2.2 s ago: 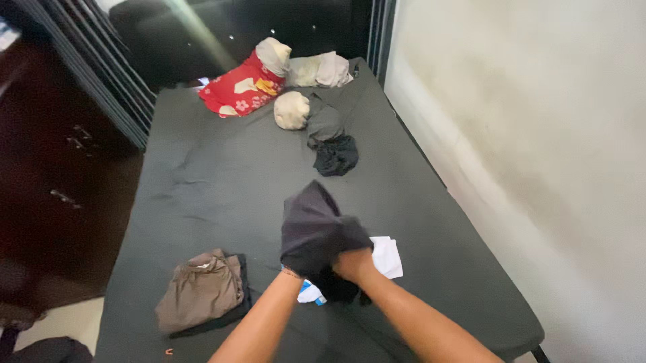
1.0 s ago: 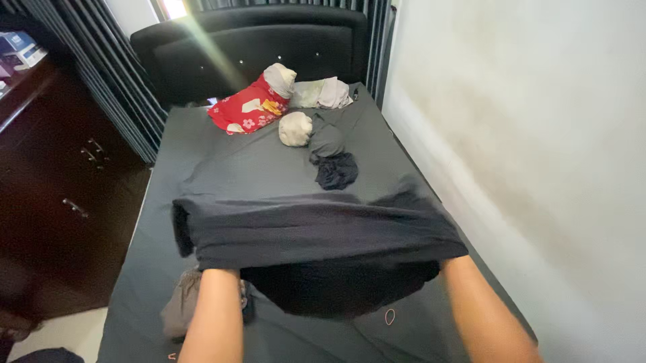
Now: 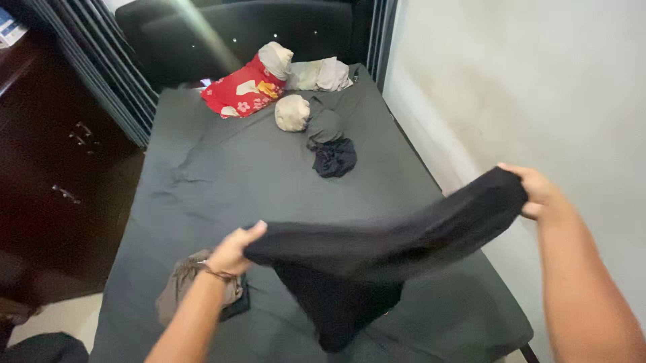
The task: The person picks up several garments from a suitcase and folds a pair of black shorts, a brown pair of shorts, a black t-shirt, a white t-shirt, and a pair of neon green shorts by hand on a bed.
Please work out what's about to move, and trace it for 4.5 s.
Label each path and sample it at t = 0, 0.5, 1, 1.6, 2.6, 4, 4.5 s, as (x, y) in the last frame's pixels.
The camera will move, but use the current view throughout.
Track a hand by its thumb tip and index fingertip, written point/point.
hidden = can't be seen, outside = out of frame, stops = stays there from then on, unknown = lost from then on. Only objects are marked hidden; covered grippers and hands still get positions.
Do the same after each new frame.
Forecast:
black t-shirt: (358, 262) (336, 194) (341, 235) (337, 287) (325, 261) (340, 296) (341, 299)
left hand: (261, 226)/(277, 236) (201, 151)/(199, 147) (230, 262)/(228, 249) (261, 360)/(260, 333) (238, 266)/(241, 261) (277, 228)/(274, 232) (289, 231)/(278, 229)
right hand: (499, 164)/(492, 173) (490, 118)/(491, 121) (477, 208)/(485, 213) (422, 352)/(430, 338) (428, 289)/(430, 287) (388, 223)/(391, 225) (388, 228)/(396, 228)

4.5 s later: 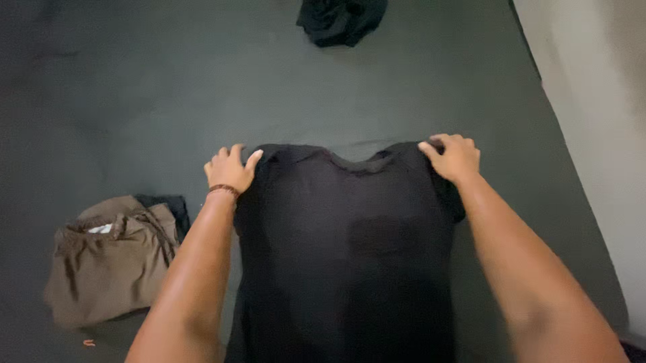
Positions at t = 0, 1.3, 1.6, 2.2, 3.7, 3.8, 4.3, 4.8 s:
black t-shirt: (346, 252) (355, 253) (358, 243) (360, 252) (306, 251) (308, 253) (306, 256) (299, 253)
left hand: (258, 152)/(242, 148) (411, 342)/(422, 337) (456, 359)/(470, 347) outside outside/(254, 362) (253, 356)/(254, 348) (225, 180)/(230, 193) (236, 172)/(218, 175)
right hand: (422, 143)/(434, 140) (498, 159)/(507, 161) (509, 154)/(514, 158) (484, 132)/(492, 130) (349, 359)/(373, 331) (358, 359)/(376, 337) (365, 274)/(368, 290) (361, 277)/(363, 291)

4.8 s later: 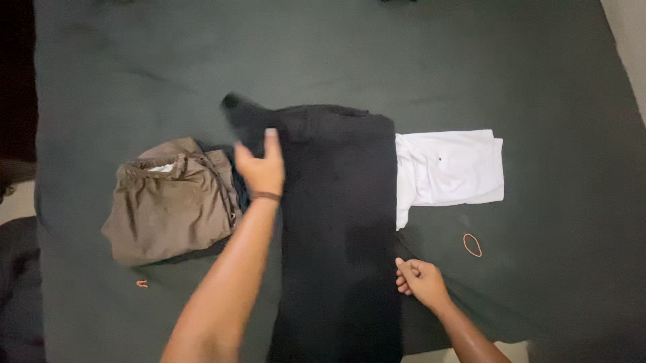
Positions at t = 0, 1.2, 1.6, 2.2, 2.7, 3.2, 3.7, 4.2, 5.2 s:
black t-shirt: (338, 230) (342, 264) (346, 213) (331, 263) (329, 240) (185, 229) (133, 222) (149, 217) (177, 250)
white t-shirt with blue collar: (444, 169) (444, 169) (444, 169) (444, 169) (444, 169) (444, 169) (444, 169) (444, 169) (414, 198)
left hand: (275, 136)/(254, 139) (295, 333)/(278, 298) (284, 257)/(266, 248) (277, 298)/(271, 313) (315, 253)/(289, 247) (177, 222)/(182, 209) (159, 214)/(128, 190) (191, 222)/(174, 203) (425, 232)/(418, 235)
right hand: (400, 261)/(400, 276) (386, 339)/(388, 332) (397, 270)/(407, 266) (393, 301)/(399, 300) (360, 258)/(384, 251) (270, 228)/(292, 195) (205, 208)/(214, 169) (280, 205)/(292, 184) (455, 275)/(434, 261)

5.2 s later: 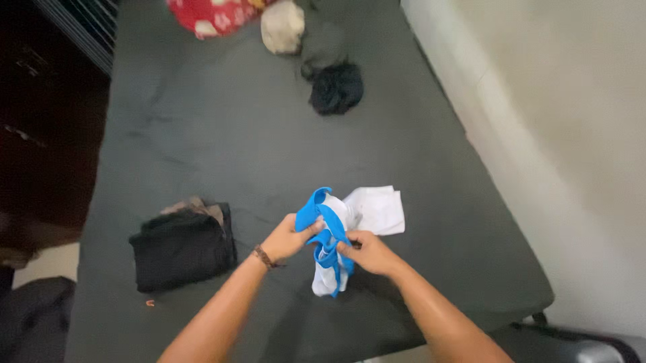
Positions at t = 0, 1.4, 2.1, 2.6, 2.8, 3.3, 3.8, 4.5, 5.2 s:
white t-shirt with blue collar: (341, 227) (360, 219) (357, 91) (355, 171) (352, 188) (346, 202) (343, 200) (340, 201) (337, 208)
left hand: (319, 225)/(322, 231) (232, 172)/(238, 182) (245, 49)/(254, 35) (290, 225)/(303, 220) (287, 262)/(301, 256) (285, 282)/(295, 274) (259, 259)/(254, 265) (312, 268)/(304, 266) (320, 310)/(322, 292)
right hand: (336, 247)/(332, 246) (528, 111)/(518, 115) (501, 37)/(499, 33) (453, 233)/(442, 224) (430, 266)/(423, 259) (413, 294)/(411, 290) (436, 256)/(437, 262) (368, 271)/(375, 263) (360, 297)/(361, 286)

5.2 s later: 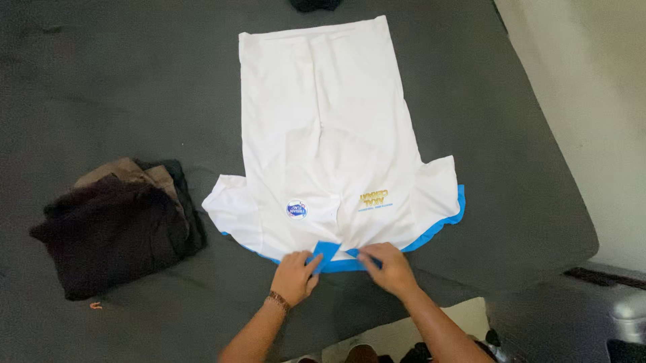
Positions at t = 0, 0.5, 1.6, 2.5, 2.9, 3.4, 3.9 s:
white t-shirt with blue collar: (328, 146) (333, 153) (331, 145) (327, 143) (355, 137) (362, 167) (370, 171)
left hand: (319, 276)/(320, 254) (227, 222)/(213, 232) (230, 220)/(209, 206) (244, 96)/(238, 103) (272, 6)/outside (385, 95)/(372, 70) (361, 272)/(369, 248)
right hand: (366, 258)/(367, 245) (453, 213)/(467, 219) (307, 245)/(321, 209) (267, 236)/(268, 226) (362, 253)/(359, 245) (457, 227)/(443, 242) (445, 221)/(468, 220)

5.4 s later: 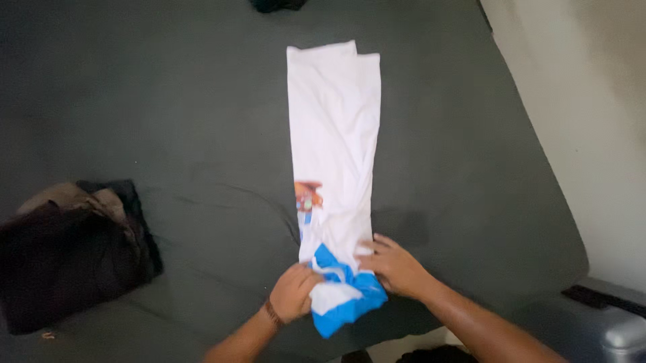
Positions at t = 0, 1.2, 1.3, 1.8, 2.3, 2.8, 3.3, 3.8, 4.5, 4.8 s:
white t-shirt with blue collar: (333, 187) (333, 201) (331, 204) (331, 201) (334, 200) (322, 155) (314, 182) (105, 239) (58, 256) (50, 273)
orange rubber band: hidden (355, 225) (355, 225) (354, 224) (409, 210) (407, 204) stops
left hand: (313, 290)/(323, 276) (301, 274)/(316, 260) (303, 276)/(317, 263) (301, 274)/(316, 258) (301, 266)/(315, 256) (292, 156)/(278, 142) (299, 202)/(297, 197) (83, 272)/(67, 234) (89, 258)/(51, 238) (170, 211)/(144, 183)
right hand: (373, 271)/(359, 263) (377, 259)/(360, 248) (376, 256)/(361, 246) (357, 241)/(361, 233) (412, 213)/(417, 204) (343, 162)/(359, 150) (330, 184)/(338, 179) (140, 237)/(154, 208) (105, 268)/(94, 232) (184, 197)/(185, 173)

